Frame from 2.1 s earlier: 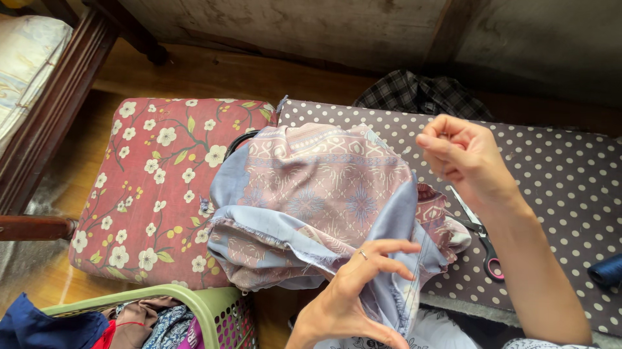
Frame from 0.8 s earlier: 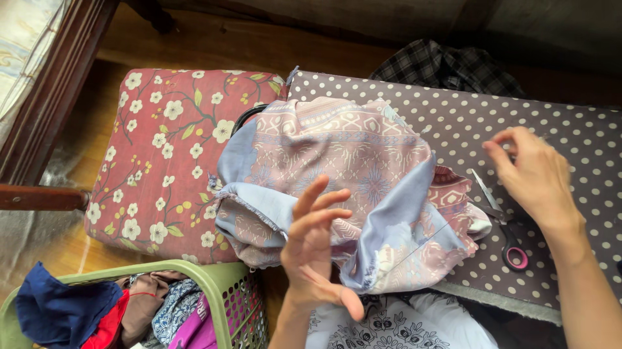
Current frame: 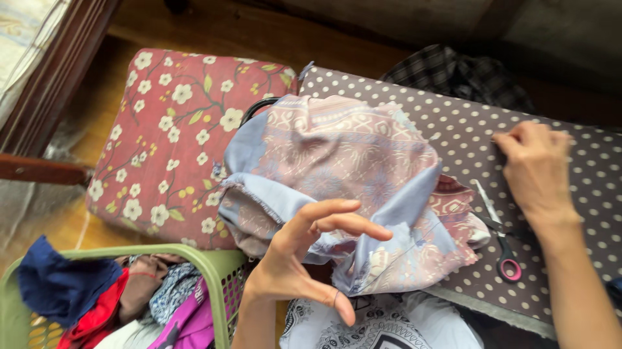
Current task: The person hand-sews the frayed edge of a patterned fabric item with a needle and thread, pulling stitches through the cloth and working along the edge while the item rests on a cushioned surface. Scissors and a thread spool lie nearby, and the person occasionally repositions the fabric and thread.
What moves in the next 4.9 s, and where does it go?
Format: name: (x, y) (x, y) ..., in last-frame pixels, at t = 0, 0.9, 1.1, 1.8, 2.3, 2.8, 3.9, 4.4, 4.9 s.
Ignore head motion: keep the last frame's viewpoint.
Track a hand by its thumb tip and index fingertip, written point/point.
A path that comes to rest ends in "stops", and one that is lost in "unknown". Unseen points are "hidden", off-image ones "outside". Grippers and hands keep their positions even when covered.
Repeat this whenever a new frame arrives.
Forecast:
pink and blue patterned fabric: (345, 192) (335, 167) (334, 164) (342, 178) (341, 173) (343, 178) (336, 163) (337, 166) (336, 160)
dark sewing thread with needle: (345, 271) (361, 191) (375, 187) (364, 176) (365, 171) (363, 183) (353, 183) (355, 191) (366, 179)
left hand: (343, 328)/(349, 206) (370, 181)/(360, 141) (385, 180)/(375, 136) (358, 157)/(361, 134) (365, 159)/(366, 138) (362, 168)/(361, 152) (355, 169)/(356, 160) (360, 169)/(358, 152) (372, 180)/(372, 155)
right hand: (500, 144)/(493, 129) (424, 251)/(431, 236) (397, 223)/(401, 201) (407, 205)/(402, 208) (392, 196)/(387, 181) (392, 198)/(391, 207) (398, 238)/(399, 231) (415, 281)/(398, 266) (406, 250)/(401, 227)

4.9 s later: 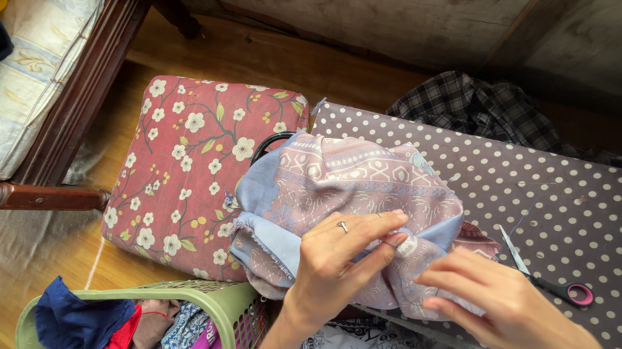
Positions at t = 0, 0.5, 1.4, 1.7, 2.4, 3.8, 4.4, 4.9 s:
pink and blue patterned fabric: (355, 208) (352, 212) (350, 213) (354, 215) (350, 218) (334, 228) (335, 227) (339, 225)
dark sewing thread with needle: (389, 242) (384, 242) (387, 253) (388, 253) (376, 235) (377, 274) (384, 279) (387, 285)
left hand: (395, 241)/(397, 218) (388, 239)/(368, 188) (374, 246)/(374, 211) (381, 242)/(356, 223) (374, 224)/(362, 204) (364, 279)/(358, 237) (366, 286)/(356, 235) (374, 283)/(365, 243)
right hand: (429, 308)/(424, 281) (399, 278)/(404, 265) (411, 274)/(414, 269) (408, 281)/(408, 272) (445, 292)/(434, 276) (387, 286)/(389, 270) (408, 296)/(410, 286) (399, 296)/(398, 281)

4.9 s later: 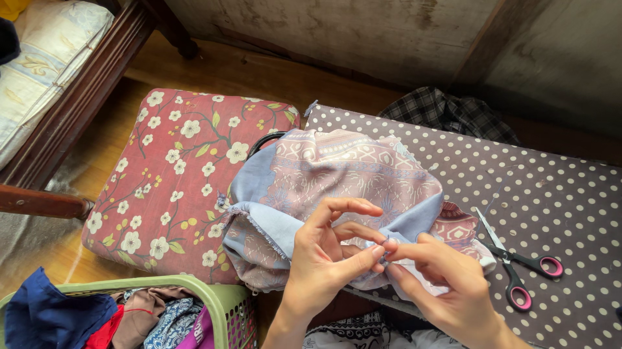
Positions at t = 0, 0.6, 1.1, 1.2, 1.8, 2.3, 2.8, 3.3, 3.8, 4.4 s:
pink and blue patterned fabric: (340, 202) (341, 202) (344, 202) (344, 202) (343, 203) (345, 203) (344, 204) (346, 203) (350, 203) (356, 195)
dark sewing thread with needle: (386, 254) (389, 257) (392, 260) (395, 261) (386, 253) (387, 260) (393, 272) (408, 257) (422, 258) (425, 245)
left hand: (375, 249)/(366, 213) (378, 263)/(371, 221) (386, 269)/(383, 240) (389, 268)/(387, 245) (352, 226)/(359, 229) (367, 262)/(358, 230) (381, 284)/(383, 267) (376, 276)/(373, 265) (386, 273)/(383, 260) (392, 269)/(387, 260)
right hand: (397, 270)/(396, 252) (409, 277)/(407, 271) (408, 279)/(405, 272) (406, 280)/(405, 274) (407, 278)/(406, 271) (410, 275)/(406, 269) (409, 277)/(405, 271) (420, 280)/(413, 267) (437, 296)/(431, 288) (426, 315)/(424, 287)

